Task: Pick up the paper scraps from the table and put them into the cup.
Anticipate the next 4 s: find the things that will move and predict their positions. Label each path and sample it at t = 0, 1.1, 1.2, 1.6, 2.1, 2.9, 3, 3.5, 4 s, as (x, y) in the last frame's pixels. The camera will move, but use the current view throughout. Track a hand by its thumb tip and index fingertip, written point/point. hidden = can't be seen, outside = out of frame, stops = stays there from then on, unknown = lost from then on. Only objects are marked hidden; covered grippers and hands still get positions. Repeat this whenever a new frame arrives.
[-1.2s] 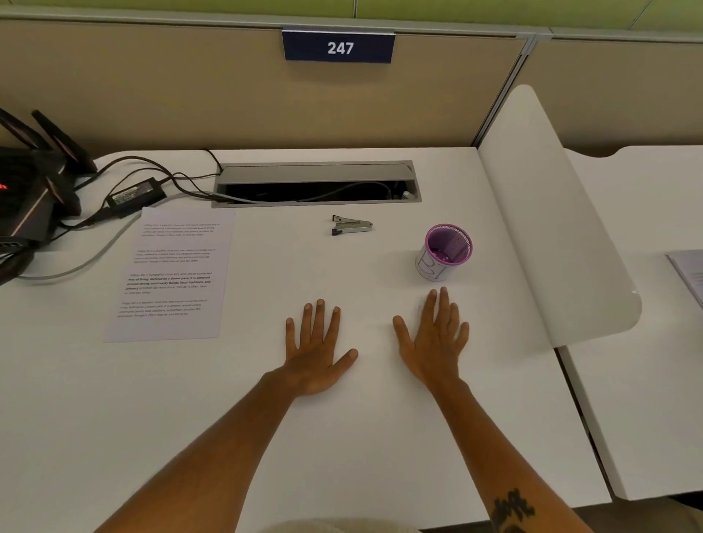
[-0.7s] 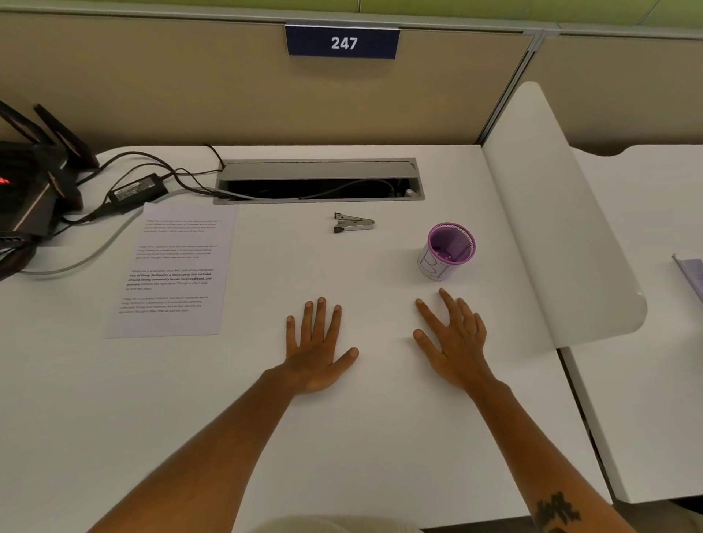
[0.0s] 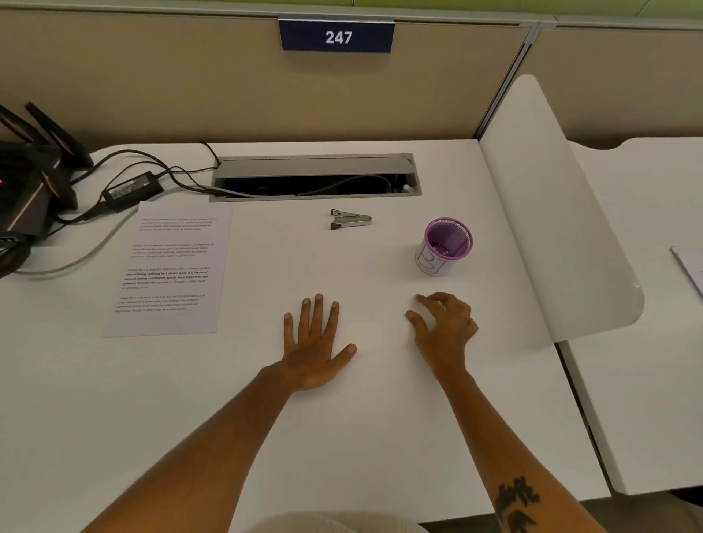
tiny paper scrap: (412, 304) (407, 303) (408, 303) (460, 243) (461, 227) hidden hidden hidden hidden
right hand: (412, 315)/(419, 300) (423, 306)/(417, 308) (427, 308)/(418, 307) (471, 248)/(463, 258) (473, 233)/(464, 238) (463, 245)/(460, 240) (451, 263)/(450, 260) (412, 324)/(419, 308) (407, 306)/(407, 305)

